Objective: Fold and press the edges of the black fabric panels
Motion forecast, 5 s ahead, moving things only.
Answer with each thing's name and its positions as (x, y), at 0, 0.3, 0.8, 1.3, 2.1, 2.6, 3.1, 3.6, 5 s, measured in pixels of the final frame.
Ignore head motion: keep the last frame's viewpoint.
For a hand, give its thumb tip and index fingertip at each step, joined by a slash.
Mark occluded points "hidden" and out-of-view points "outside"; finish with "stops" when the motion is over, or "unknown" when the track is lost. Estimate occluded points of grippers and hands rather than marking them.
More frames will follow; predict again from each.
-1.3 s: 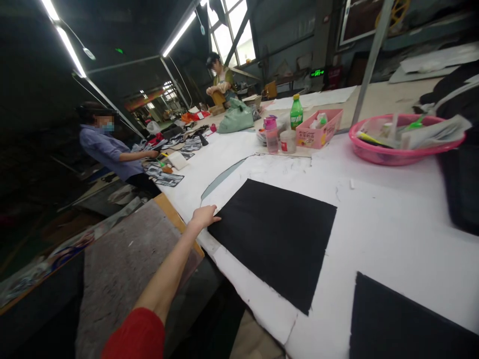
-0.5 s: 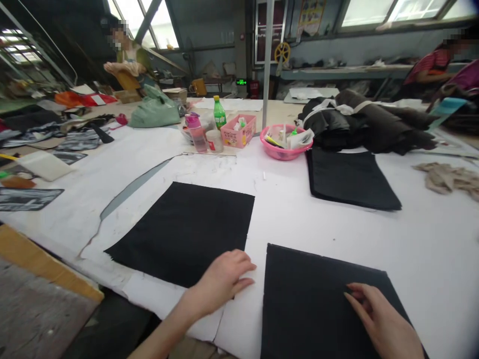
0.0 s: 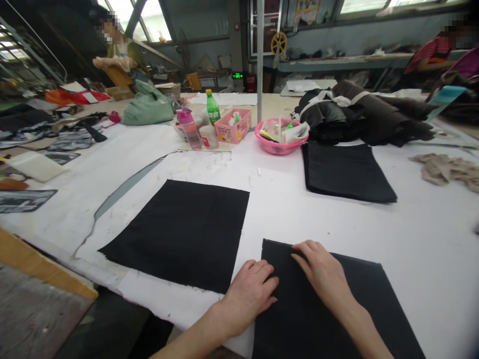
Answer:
black fabric panel: (329, 304) (327, 297) (330, 294) (331, 291) (333, 283) (334, 284) (335, 286) (337, 289) (345, 301)
left hand: (274, 301)/(280, 281) (275, 281)/(275, 277) (273, 244)/(272, 240) (274, 243)/(273, 244) (269, 244)/(272, 244) (269, 245)/(270, 246) (269, 245)/(272, 245) (267, 245)/(272, 241) (275, 256)/(286, 247)
right hand: (297, 252)/(294, 251) (284, 246)/(284, 244) (283, 248)/(287, 245) (283, 248)/(287, 246) (289, 246)/(278, 243) (288, 248)/(277, 243) (288, 249)/(277, 243) (287, 249)/(277, 243) (306, 251)/(297, 247)

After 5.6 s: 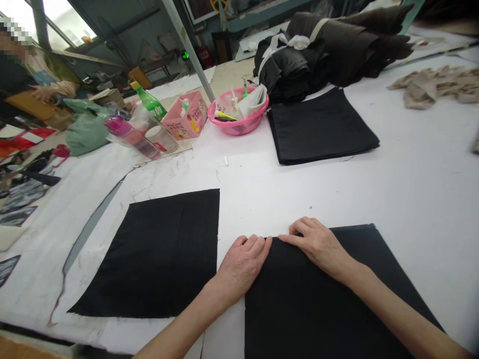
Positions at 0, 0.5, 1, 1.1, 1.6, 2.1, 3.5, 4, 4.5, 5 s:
black fabric panel: (329, 297) (330, 299) (331, 298) (332, 298) (333, 297) (333, 297) (338, 296) (338, 294) (336, 291) (334, 288)
left hand: (260, 254)/(272, 239) (268, 253)/(280, 238) (275, 252)/(288, 237) (276, 252)/(291, 238) (282, 251)/(296, 238) (290, 250)/(305, 239) (309, 247)/(326, 236) (314, 245)/(333, 234) (321, 245)/(338, 234) (330, 246)/(346, 234)
right hand: (291, 240)/(281, 238) (303, 238)/(292, 237) (305, 238)/(293, 236) (308, 238)/(297, 237) (318, 238)/(306, 236) (328, 237)/(316, 236) (354, 238)/(341, 236) (356, 238)/(343, 235) (363, 238)/(349, 234) (373, 237)/(357, 234)

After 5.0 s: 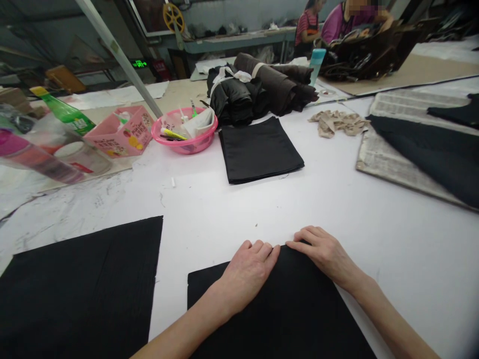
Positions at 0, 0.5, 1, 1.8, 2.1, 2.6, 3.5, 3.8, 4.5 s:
black fabric panel: (271, 307) (270, 304) (269, 304) (268, 305) (271, 306) (272, 304) (273, 301) (272, 299) (269, 297)
left hand: (268, 263)/(280, 248) (276, 261)/(284, 248) (277, 261)/(286, 247) (275, 261)/(284, 245) (277, 260)/(287, 245) (281, 258)/(292, 244) (285, 257)/(296, 243) stops
right hand: (298, 247)/(288, 246) (300, 246)/(288, 244) (307, 244)/(294, 242) (304, 244)/(292, 242) (305, 242)/(294, 239) (305, 243)/(294, 241) (312, 241)/(300, 240) (317, 237)/(307, 233) (315, 241)/(304, 238)

